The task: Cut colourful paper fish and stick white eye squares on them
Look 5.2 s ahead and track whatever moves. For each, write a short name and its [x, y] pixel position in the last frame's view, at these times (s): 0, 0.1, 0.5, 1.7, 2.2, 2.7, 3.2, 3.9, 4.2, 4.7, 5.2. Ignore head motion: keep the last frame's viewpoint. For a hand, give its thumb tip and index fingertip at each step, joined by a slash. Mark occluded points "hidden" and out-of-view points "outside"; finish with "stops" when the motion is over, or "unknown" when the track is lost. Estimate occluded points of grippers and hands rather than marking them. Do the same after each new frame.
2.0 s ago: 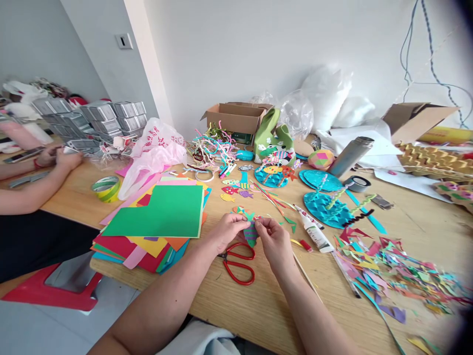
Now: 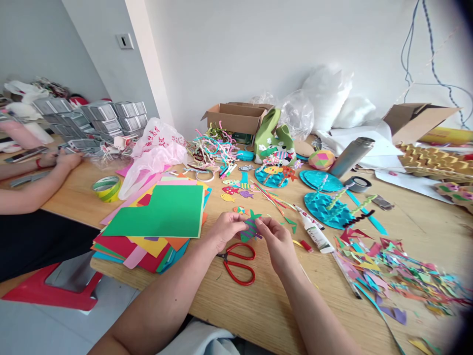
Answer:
green paper fish with purple stripes: [250, 229] [250, 230] [255, 227] [253, 226] [253, 222] [252, 221] [265, 215] [260, 223] [257, 222] [255, 221] [249, 225]
left hand: [252, 228]/[254, 226] [252, 228]/[253, 228] [257, 234]/[255, 233] [251, 222]/[249, 223] [251, 224]/[251, 224] [250, 223]/[251, 224] [241, 206]/[238, 213] [255, 223]/[252, 223] [253, 222]/[251, 222] [252, 223]/[253, 222] [253, 229]/[251, 230]
right hand: [256, 219]/[255, 226] [254, 220]/[254, 228] [258, 219]/[259, 228] [253, 223]/[250, 221] [253, 223]/[250, 222] [259, 218]/[257, 223] [274, 212]/[272, 215] [259, 220]/[258, 222] [262, 217]/[257, 220] [253, 226]/[258, 231] [250, 227]/[254, 235]

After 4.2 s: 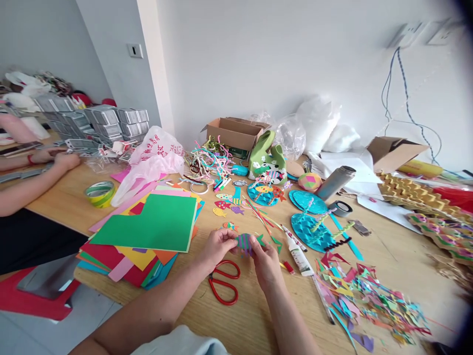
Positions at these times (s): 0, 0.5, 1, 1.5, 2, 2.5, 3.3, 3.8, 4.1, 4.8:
green paper fish with purple stripes: [245, 242] [242, 241] [237, 244] [218, 224] [215, 220] [220, 223] [222, 225] stops
red-handled scissors: [220, 279] [220, 279] [220, 279] [218, 283] [231, 259] [237, 252] stops
left hand: [240, 242]/[239, 242] [239, 243]/[240, 242] [240, 248]/[238, 249] [222, 220]/[219, 221] [217, 216]/[212, 217] [225, 222]/[221, 221] [227, 224]/[223, 223] stops
right hand: [249, 238]/[245, 239] [240, 246]/[244, 250] [237, 246]/[241, 254] [228, 284]/[223, 281] [232, 261]/[230, 266] [233, 252]/[237, 253] stops

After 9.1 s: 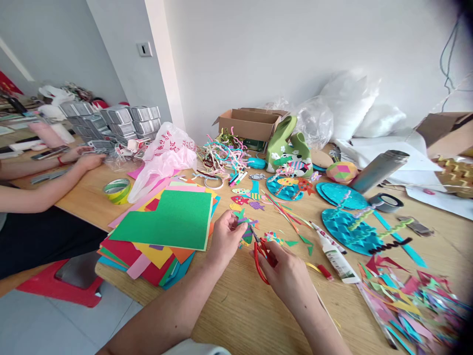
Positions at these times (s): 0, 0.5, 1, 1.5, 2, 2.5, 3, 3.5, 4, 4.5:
left hand: [249, 224]/[243, 222] [249, 224]/[243, 220] [248, 224]/[242, 220] [248, 224]/[242, 220] [249, 224]/[242, 223] [248, 223]/[241, 216] [250, 225]/[242, 220] [252, 223]/[246, 226] [251, 225]/[248, 227] [251, 228]/[247, 230]

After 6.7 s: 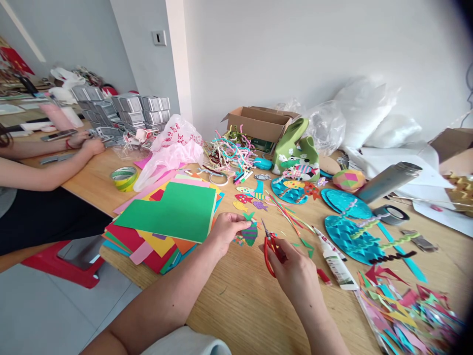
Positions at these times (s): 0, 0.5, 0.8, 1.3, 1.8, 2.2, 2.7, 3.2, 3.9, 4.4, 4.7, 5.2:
green paper fish with purple stripes: [250, 232] [250, 230] [250, 230] [250, 231] [250, 232] [250, 233] [250, 234] [250, 235] [249, 235] [256, 236] [262, 243] [261, 246]
red-handled scissors: [270, 248] [265, 250] [266, 250] [265, 250] [266, 252] [266, 253] [266, 255] [268, 257] [268, 257] [285, 248] stops
left hand: [256, 223]/[250, 227] [256, 222]/[250, 226] [256, 223]/[250, 227] [256, 224]/[250, 228] [255, 225]/[250, 230] [255, 226]/[249, 230] [256, 226]/[249, 231] [256, 227]/[250, 231] [256, 228]/[250, 232] [262, 228]/[255, 228] [268, 237]/[263, 235] [267, 238]/[263, 235]
right hand: [265, 245]/[267, 245] [263, 248]/[263, 247] [261, 249]/[263, 246] [261, 250]/[262, 245] [261, 251]/[262, 251] [260, 251]/[262, 254] [259, 252]/[261, 256] [262, 253]/[263, 265] [262, 253]/[264, 264] [264, 246]/[272, 246] stops

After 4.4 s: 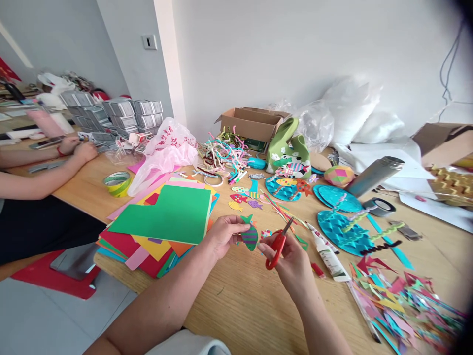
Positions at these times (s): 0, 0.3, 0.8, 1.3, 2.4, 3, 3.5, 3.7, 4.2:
green paper fish with purple stripes: [250, 235] [256, 241] [256, 243] [264, 240] [256, 242] [244, 220] stops
red-handled scissors: [279, 245] [279, 244] [280, 244] [292, 240] [279, 243] [263, 248] stops
left hand: [255, 226]/[249, 227] [261, 234]/[257, 233] [260, 235]/[257, 233] [261, 242]/[256, 239] [263, 245]/[261, 244] [251, 220]/[250, 219] [253, 223]/[252, 223] stops
right hand: [258, 244]/[266, 243] [261, 243]/[268, 240] [261, 243]/[267, 242] [273, 238]/[281, 237] [263, 242]/[266, 239] [254, 245]/[261, 251] stops

